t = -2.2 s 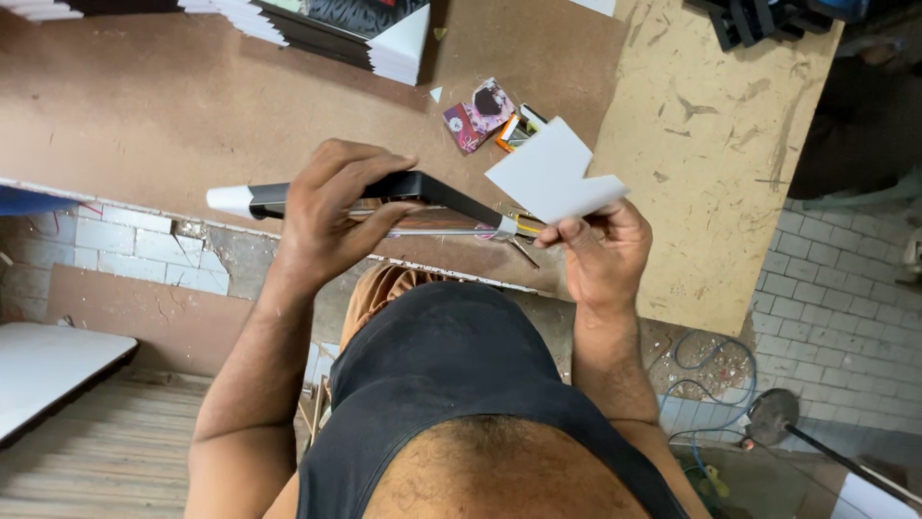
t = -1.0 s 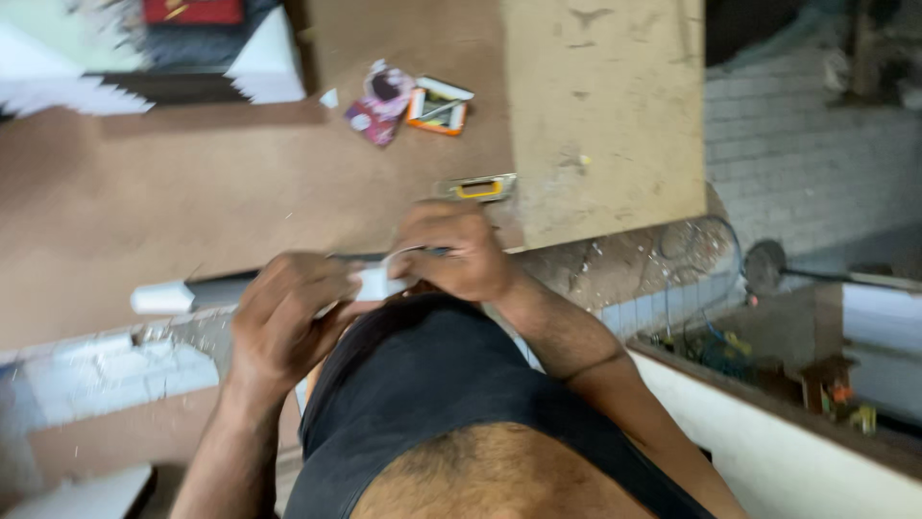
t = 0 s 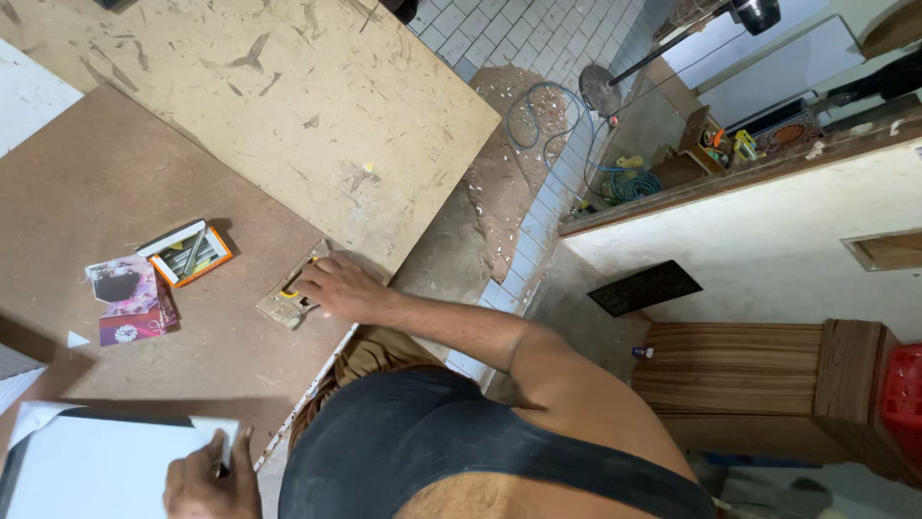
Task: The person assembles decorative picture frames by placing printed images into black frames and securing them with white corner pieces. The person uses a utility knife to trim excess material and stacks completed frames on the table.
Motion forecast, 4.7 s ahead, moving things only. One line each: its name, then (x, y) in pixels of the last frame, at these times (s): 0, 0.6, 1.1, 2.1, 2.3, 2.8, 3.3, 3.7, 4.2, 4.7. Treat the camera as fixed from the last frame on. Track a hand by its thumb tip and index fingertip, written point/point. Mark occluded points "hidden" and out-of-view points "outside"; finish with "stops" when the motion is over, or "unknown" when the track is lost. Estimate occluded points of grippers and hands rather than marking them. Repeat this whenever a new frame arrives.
black frame with sunset picture: (115, 473) (97, 495) (132, 495) (141, 481) (137, 490) (72, 513) (161, 414) (8, 357) outside outside
metal staple gun with yellow grip: (295, 288) (305, 339) (282, 380) (290, 363) (301, 323) (357, 256) stops
white card corner piece: (216, 432) (222, 399) (228, 421) (237, 415) (241, 414) outside outside outside outside outside
left hand: (240, 436)/(217, 447) (262, 399)/(247, 400) (275, 400)/(256, 399) (280, 412)/(243, 400) (267, 477)/(237, 475) outside outside (179, 477)/(92, 469) outside outside
right hand: (322, 312)/(295, 282) (302, 363)/(319, 336) (289, 403)/(307, 362) (286, 381)/(309, 347) (302, 351)/(305, 317) (269, 370)/(247, 341) (294, 290)/(265, 305) (282, 337)/(205, 330) (91, 274)/(57, 248) (131, 344)/(118, 300)

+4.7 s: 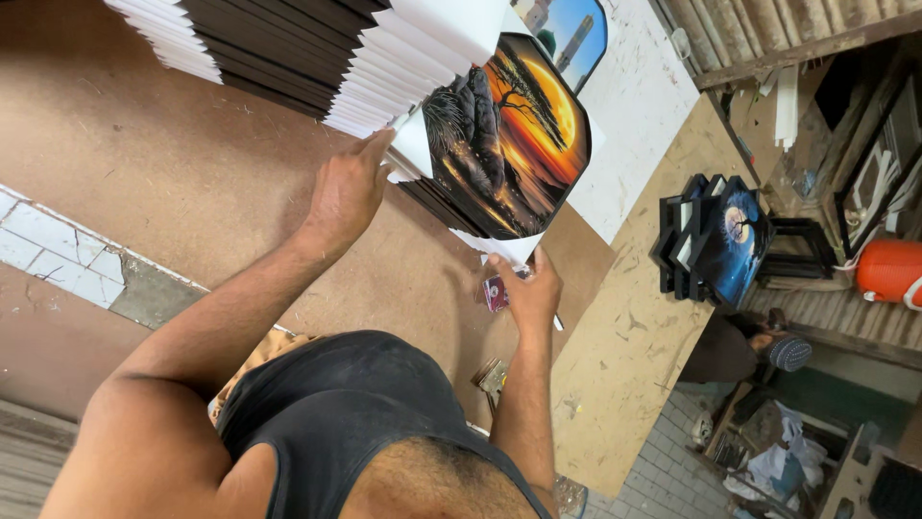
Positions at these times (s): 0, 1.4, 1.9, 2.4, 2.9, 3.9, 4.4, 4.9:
black frame with sunset picture: (500, 137) (529, 85) stops
black frame with blue moon and tree picture: (735, 241) (735, 241) (735, 241) (735, 241) (708, 279) (433, 288) (435, 289) (406, 267)
white card corner piece: (411, 144) (386, 56) stops
white card corner piece: hidden hidden hidden hidden hidden (499, 206) (487, 200) (532, 283)
left hand: (390, 169)/(386, 133) (370, 244)/(357, 212) (391, 307)/(377, 289) (397, 346)/(380, 336) (429, 321)/(416, 305) (340, 248)/(343, 220) (359, 263)/(365, 237) (456, 297)/(476, 253)
right hand: (502, 255)/(523, 243) (525, 293)/(549, 278) (660, 283)/(648, 274) (706, 235)/(681, 230) (683, 342)/(669, 326) (457, 202)/(476, 213) (473, 208)/(476, 212) (551, 323)/(560, 309)

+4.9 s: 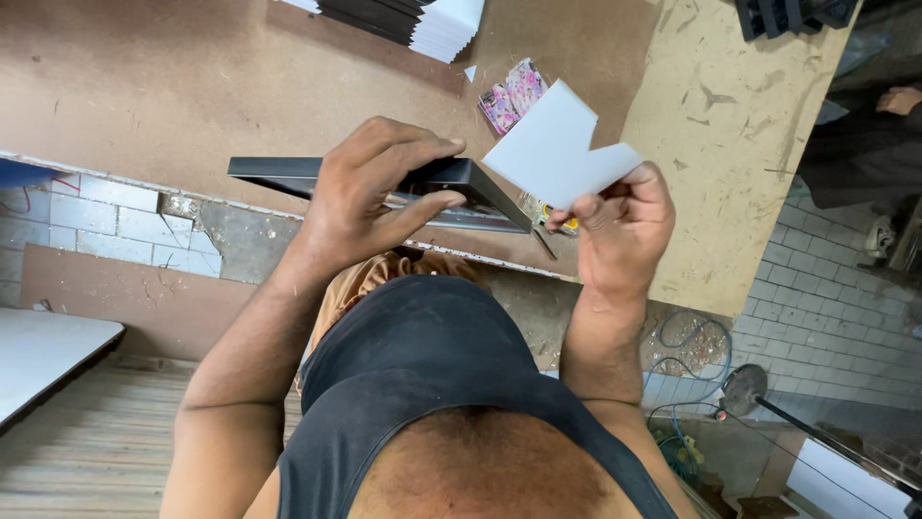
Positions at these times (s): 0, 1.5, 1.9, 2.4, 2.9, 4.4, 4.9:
black frame with blue moon and tree picture: (382, 187) (452, 206) (494, 165) (358, 146) (314, 148) hidden (437, 225)
metal staple gun with yellow grip: (555, 223) (555, 223) (555, 223) (520, 222) (487, 218) (548, 210) (548, 210)
white card corner piece: (555, 151) (485, 234) (453, 184) (434, 195) (428, 196) hidden (514, 225)
left hand: (455, 201)/(451, 142) (464, 247)/(484, 198) (426, 207)/(425, 183) (435, 214)/(422, 205) (428, 214)/(418, 204) unknown
right hand: (585, 192)/(596, 171) (461, 204)/(459, 226) (544, 184)/(563, 174) (518, 237)/(535, 228) (477, 233)/(498, 229) (509, 117)/(518, 112) (511, 119)/(512, 119)

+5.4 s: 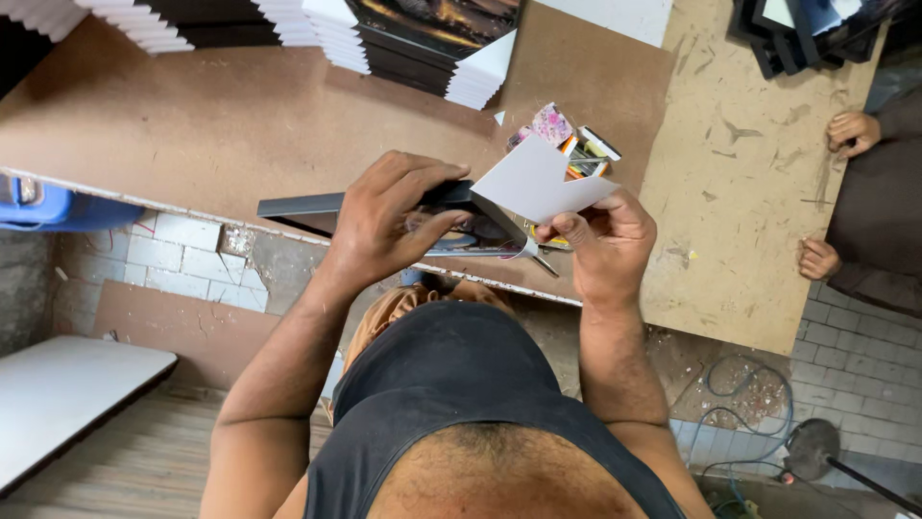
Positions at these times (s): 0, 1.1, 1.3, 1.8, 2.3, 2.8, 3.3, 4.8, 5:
black frame with blue moon and tree picture: (396, 223) (409, 256) (427, 282) (420, 253) (357, 213) (346, 196) (341, 205) (440, 244) (460, 252)
metal staple gun with yellow grip: (549, 239) (549, 239) (549, 239) (549, 239) (506, 266) (516, 254) (478, 247) (539, 246) (539, 246)
white card corner piece: (530, 248) hidden hidden hidden (396, 127) (391, 105) (379, 109) hidden hidden
white card corner piece: (536, 180) (485, 255) (480, 269) (415, 235) (458, 252) (458, 231) (447, 231) (545, 224) (583, 246)
white card corner piece: hidden hidden hidden hidden hidden hidden hidden (578, 146) (617, 186)
left hand: (464, 218)/(458, 166) (459, 265)/(454, 242) (455, 275)/(465, 234) (396, 239)/(397, 218) (461, 259)/(447, 255) (459, 251)/(453, 238) (456, 254)/(444, 242) (409, 228)/(409, 209) (431, 220)/(427, 202)
right hand: (559, 214)/(570, 200) (484, 242)/(487, 235) (459, 238)/(446, 246) (470, 228)/(479, 235) (508, 288)/(520, 263) (506, 267)/(526, 261) (461, 262)/(491, 259) (570, 170)/(573, 173) (630, 206)/(625, 208)

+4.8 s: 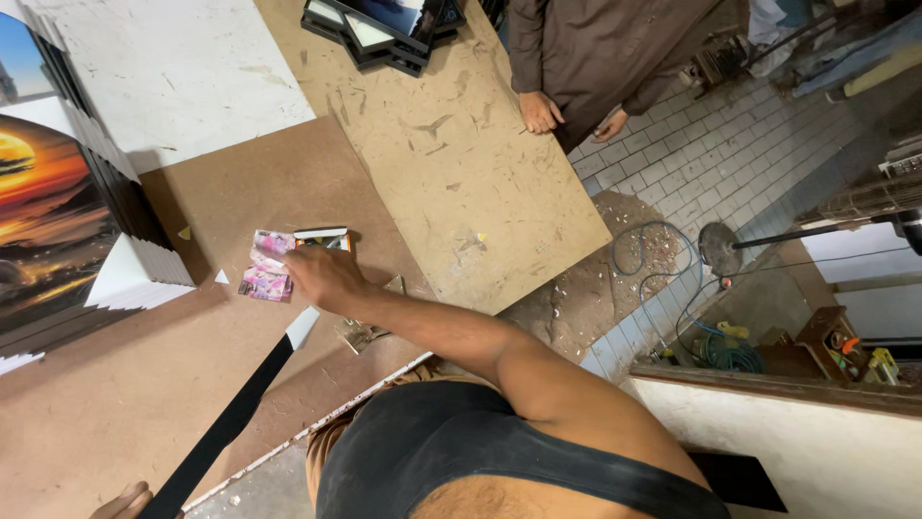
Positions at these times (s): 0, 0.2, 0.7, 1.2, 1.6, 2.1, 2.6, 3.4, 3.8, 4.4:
black frame with blue moon and tree picture: (230, 425) (234, 426) (115, 461) (60, 497) (80, 489) (130, 475) (81, 486) (147, 446) (154, 445) (160, 431)
metal staple gun with yellow grip: (367, 320) (367, 320) (367, 320) (367, 320) (367, 320) (367, 320) (333, 316) (298, 358) (277, 373) (273, 362)
white card corner piece: hidden hidden hidden hidden hidden hidden outside outside outside (26, 501)
white card corner piece: (303, 326) (330, 323) (254, 376) (238, 381) (225, 386) (169, 366) (124, 350) (93, 352) (100, 351) (123, 332)
white card corner piece: (274, 249) (315, 258) (251, 309) (151, 397) (150, 425) (228, 420) (197, 402) (261, 370) (264, 370) (278, 368)
left hand: (183, 446)/(168, 431) (173, 435)/(153, 426) (167, 421)/(102, 402) (131, 425)/(39, 450) (162, 440)/(114, 445) (219, 449)/(177, 406) (219, 421)/(191, 410) (277, 381)/(264, 379) (281, 379)/(269, 378) outside
right hand: (287, 270)/(293, 269) (339, 262)/(341, 264) (292, 334)/(291, 313) (213, 374)/(198, 361) (198, 413)/(178, 383) (202, 406)/(224, 417) (310, 349)/(305, 318) (298, 371)/(318, 347) (289, 376)/(309, 358) (283, 323)/(301, 295)

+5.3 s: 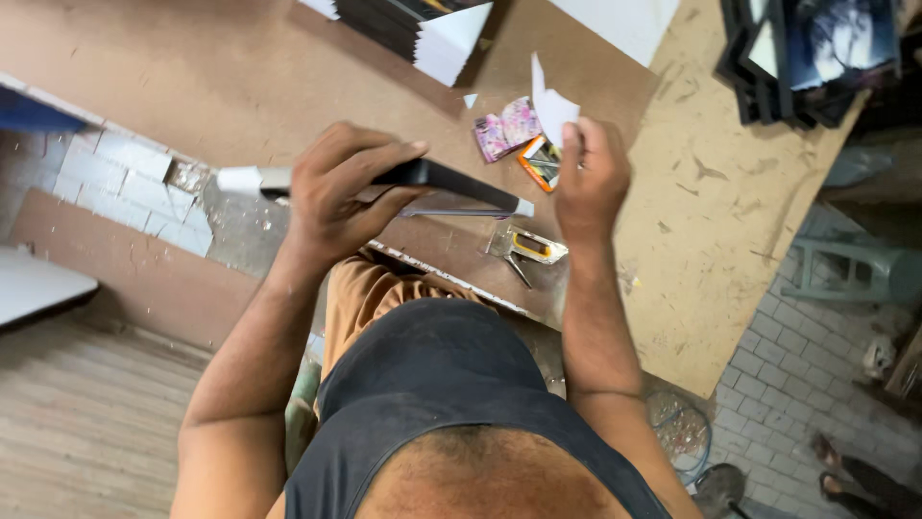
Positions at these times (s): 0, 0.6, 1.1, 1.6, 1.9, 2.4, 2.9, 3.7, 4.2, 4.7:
black frame with blue moon and tree picture: (382, 185) (364, 174) (370, 168) (375, 164) (390, 175) (345, 144) (351, 147) (352, 162) (379, 200) (519, 160)
metal staple gun with yellow grip: (527, 247) (527, 247) (527, 247) (527, 247) (527, 247) (515, 224) (483, 230) (469, 232) (532, 268) hidden
white card corner piece: (238, 180) (223, 165) (234, 154) (249, 136) (283, 143) (273, 232) (306, 237) (311, 251) (333, 257) (367, 265)
white card corner piece: hidden hidden hidden hidden hidden (257, 77) (259, 84) (260, 98) (281, 153) (570, 323)
white card corner piece: (524, 208) hidden hidden hidden hidden (409, 58) (411, 61) (410, 73) (427, 116) (730, 89)
white card corner piece: (552, 108) (451, 158) (440, 145) (446, 170) (444, 178) (436, 201) (445, 204) (446, 212) (479, 243) outside
left hand: (423, 189)/(415, 144) (444, 172)/(406, 127) (441, 173)/(416, 149) (439, 188)/(424, 133) (435, 185)/(438, 144) (438, 220)/(427, 208) (445, 225)/(438, 213) (446, 239)/(440, 220) (389, 286)/(382, 273) (383, 206)/(380, 153)
right hand: (568, 131)/(572, 129) (484, 175)/(494, 156) (473, 172)/(485, 151) (443, 133)/(436, 157) (438, 137)/(445, 171) (497, 249)/(518, 221) (474, 239)/(495, 243) (457, 239)/(479, 241) (519, 276)/(546, 257) (625, 262)/(602, 225)

